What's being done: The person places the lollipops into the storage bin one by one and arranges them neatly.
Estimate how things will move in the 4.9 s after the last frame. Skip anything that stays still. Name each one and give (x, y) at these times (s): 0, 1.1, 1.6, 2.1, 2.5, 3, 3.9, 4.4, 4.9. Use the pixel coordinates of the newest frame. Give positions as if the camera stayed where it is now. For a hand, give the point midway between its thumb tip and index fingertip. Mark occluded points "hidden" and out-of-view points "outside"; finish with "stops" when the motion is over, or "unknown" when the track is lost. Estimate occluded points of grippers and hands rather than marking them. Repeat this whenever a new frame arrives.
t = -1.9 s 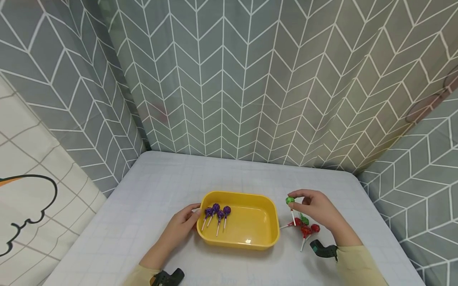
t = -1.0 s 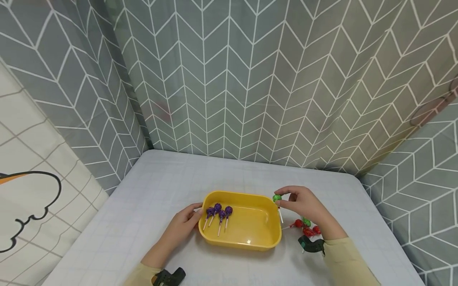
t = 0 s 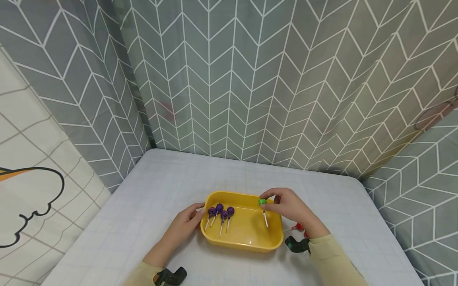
green lollipop: (263, 207) (254, 205) (246, 203) (243, 205) (240, 205) (239, 206) (238, 211) stops
right hand: (260, 206) (249, 204) (242, 201) (239, 204) (237, 205) (235, 206) (234, 212) (234, 216) (234, 217)

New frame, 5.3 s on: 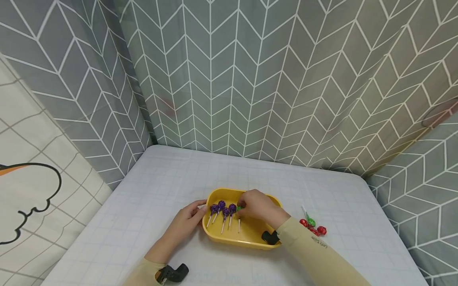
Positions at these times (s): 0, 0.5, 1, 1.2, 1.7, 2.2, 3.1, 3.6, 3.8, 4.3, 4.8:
right hand: (235, 214) (235, 212) (237, 211) (237, 209) (241, 201) (247, 197) (276, 194) (290, 197) (295, 198) (305, 203) (312, 206)

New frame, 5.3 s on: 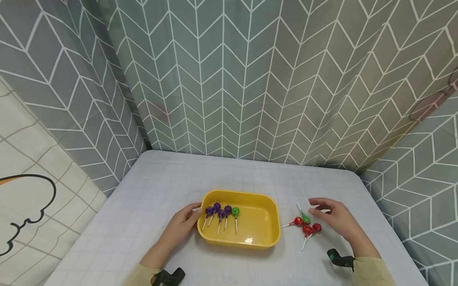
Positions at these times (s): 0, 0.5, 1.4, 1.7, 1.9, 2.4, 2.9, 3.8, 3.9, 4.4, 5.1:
green lollipop: (305, 218) (305, 218) (305, 218) (305, 217) (305, 218) (306, 218) (306, 220) (307, 219) (307, 219) (308, 218) (314, 212)
right hand: (310, 208) (312, 212) (307, 218) (306, 221) (306, 221) (305, 221) (306, 218) (308, 218) (308, 219) (307, 221) (313, 211)

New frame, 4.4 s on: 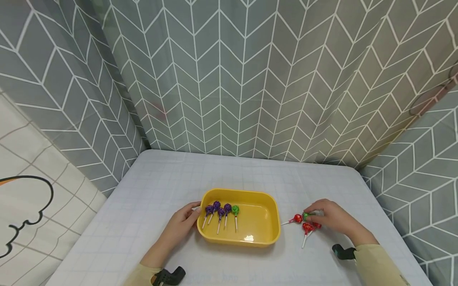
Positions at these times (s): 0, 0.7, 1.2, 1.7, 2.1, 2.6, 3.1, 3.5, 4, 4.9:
green lollipop: (308, 215) (314, 209) (316, 209) (316, 210) (316, 210) (315, 210) (315, 210) (315, 210) (316, 209) (316, 200)
right hand: (306, 219) (313, 209) (316, 208) (317, 206) (316, 207) (315, 209) (315, 209) (315, 210) (316, 208) (317, 198)

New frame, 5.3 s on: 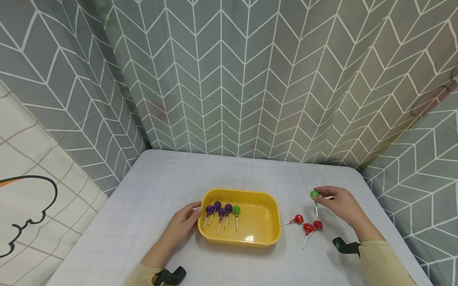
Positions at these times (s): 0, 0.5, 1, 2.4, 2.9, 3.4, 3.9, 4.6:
green lollipop: (315, 198) (311, 195) (302, 193) (278, 194) (271, 195) (265, 199) (255, 204) (249, 210)
right hand: (315, 196) (310, 193) (301, 192) (277, 192) (269, 194) (262, 198) (251, 203) (245, 209)

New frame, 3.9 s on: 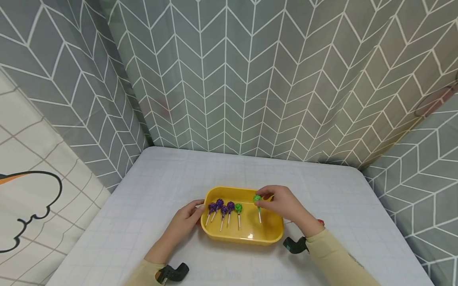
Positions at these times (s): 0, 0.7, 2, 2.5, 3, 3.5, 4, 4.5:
green lollipop: (258, 203) (251, 208) (246, 214) stops
right hand: (254, 202) (248, 208) (243, 214) stops

